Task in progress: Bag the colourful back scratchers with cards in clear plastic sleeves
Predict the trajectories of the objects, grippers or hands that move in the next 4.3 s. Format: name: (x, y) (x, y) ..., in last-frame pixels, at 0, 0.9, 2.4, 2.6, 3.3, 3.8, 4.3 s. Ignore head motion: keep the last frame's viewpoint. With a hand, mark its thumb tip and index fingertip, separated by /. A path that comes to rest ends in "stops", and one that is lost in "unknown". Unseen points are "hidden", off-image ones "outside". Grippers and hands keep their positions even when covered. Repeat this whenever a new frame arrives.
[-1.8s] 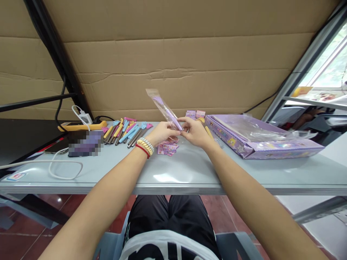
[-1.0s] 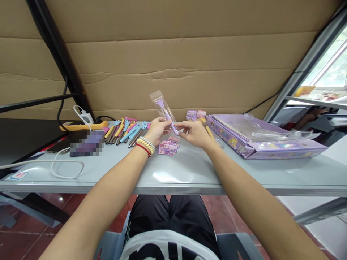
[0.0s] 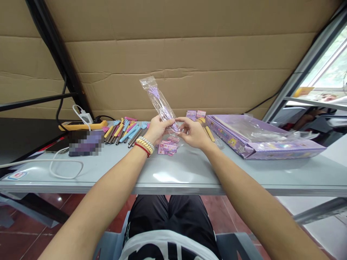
purple back scratcher in clear plastic sleeve: (161, 105) (161, 99) (165, 98) (172, 99) (183, 112) (187, 117) (189, 120)
small pink and purple card: hidden hidden (172, 145) (172, 145) (191, 116) (205, 115) (215, 114)
left hand: (177, 121)/(173, 118) (174, 120)/(170, 116) (167, 127)/(166, 119) (166, 129)/(167, 121) (164, 133)/(168, 128) stops
right hand: (177, 134)/(175, 122) (174, 134)/(175, 135) (170, 149)/(172, 146) (171, 150)/(171, 146) (190, 120)/(194, 120) (206, 114)/(210, 117) (215, 112)/(218, 113)

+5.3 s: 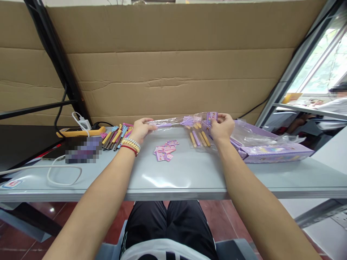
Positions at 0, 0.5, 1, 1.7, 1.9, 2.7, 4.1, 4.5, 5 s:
purple back scratcher in clear plastic sleeve: (181, 122) (177, 120) (175, 121) (173, 123) (173, 123) (172, 123) (181, 127) (182, 131) (166, 109)
small pink and purple card: (212, 118) (207, 119) (203, 121) (198, 124) (197, 124) (196, 124) (206, 120) (203, 117) (165, 81)
left hand: (158, 128)/(154, 121) (156, 123)/(149, 118) (155, 122)/(150, 120) (155, 122)/(150, 119) (155, 122)/(150, 119) (154, 121)/(148, 119) (164, 134)/(159, 128) (167, 149)/(166, 145) (175, 135)/(170, 131)
right hand: (212, 119)/(216, 117) (206, 120)/(214, 117) (203, 120)/(206, 118) (199, 127)/(202, 123) (200, 124)/(200, 122) (198, 128)/(198, 124) (204, 119)/(205, 120) (206, 116)/(210, 115) (175, 141)/(176, 139)

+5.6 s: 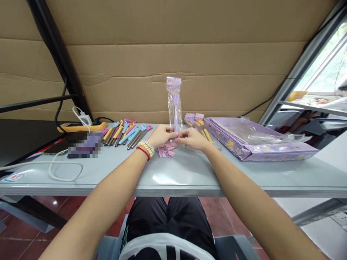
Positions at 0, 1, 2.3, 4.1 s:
purple back scratcher in clear plastic sleeve: (175, 108) (170, 123) (201, 106) (198, 127)
small pink and purple card: (174, 84) (160, 111) (199, 85) (195, 114)
left hand: (181, 135)/(177, 137) (181, 135)/(178, 142) (166, 138)/(165, 140) (167, 140)/(166, 139)
right hand: (175, 141)/(180, 143) (180, 139)/(188, 141) (200, 122)/(207, 128) (198, 132)/(202, 130)

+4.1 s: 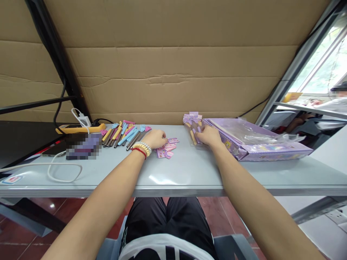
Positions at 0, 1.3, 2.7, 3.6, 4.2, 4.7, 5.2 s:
pink back scratcher with metal shaft: (140, 138) (140, 138) (141, 138) (147, 139) (166, 135) (175, 134) (181, 127)
left hand: (166, 141)/(165, 140) (166, 141)/(164, 137) (154, 139)/(150, 135) (155, 139)/(152, 137) (169, 135)/(168, 135) (176, 137)/(177, 139) (173, 136)/(173, 136)
right hand: (196, 133)/(200, 131) (180, 141)/(181, 143) (180, 143)/(181, 144) (179, 143)/(180, 144) (177, 141)/(181, 144) (174, 134)/(180, 142) (179, 126)/(182, 134)

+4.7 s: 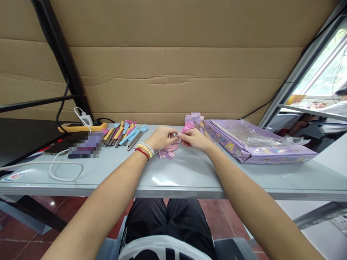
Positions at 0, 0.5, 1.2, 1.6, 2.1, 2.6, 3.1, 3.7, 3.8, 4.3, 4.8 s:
pink back scratcher with metal shaft: (178, 134) (184, 128) (191, 126) (190, 128) (189, 129) (188, 130) (191, 126) (191, 125) (193, 125) (198, 126) (196, 127)
pink handle grip: hidden hidden hidden hidden hidden hidden (155, 127) (160, 131) (161, 131) (164, 132) (165, 132)
left hand: (178, 138)/(180, 139) (175, 137)/(175, 136) (156, 124)/(157, 127) (138, 129)/(135, 129) (137, 131)/(131, 131) (137, 132)/(132, 132) (153, 131)/(153, 129) (160, 134)/(161, 136) (162, 134)/(162, 136) (170, 133)/(166, 137) (171, 133)/(166, 137)
right hand: (176, 135)/(182, 143) (182, 126)/(184, 135) (186, 125)/(187, 128) (184, 127)/(186, 130) (182, 129)/(185, 131) (181, 129)/(185, 132) (187, 122)/(186, 126) (192, 119)/(188, 124) (193, 119)/(190, 124) (200, 121)/(197, 124) (196, 121)/(192, 126)

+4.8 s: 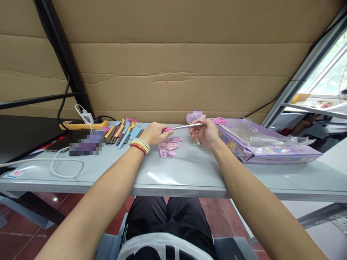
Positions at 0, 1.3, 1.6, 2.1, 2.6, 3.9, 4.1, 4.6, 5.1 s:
pink back scratcher with metal shaft: (198, 125) (188, 128) (186, 131) (186, 132) (187, 131) (185, 133) stops
pink handle grip: (166, 130) (155, 127) (155, 129) (158, 130) (161, 129) (165, 128) (165, 129) (169, 128) (168, 130)
left hand: (172, 132)/(167, 136) (150, 122)/(145, 129) (151, 125)/(147, 130) (153, 126)/(150, 131) (157, 123)/(152, 130) (157, 121)/(156, 128) (157, 123)/(155, 130) (160, 123)/(157, 127) (160, 124)/(156, 128)
right hand: (198, 119)/(194, 124) (191, 126)/(194, 130) (186, 133)/(190, 133) (185, 135)/(190, 135) (185, 135)/(189, 136) (181, 134)/(186, 140) (182, 135)/(184, 138) (181, 133)/(182, 134) (180, 134)/(182, 136)

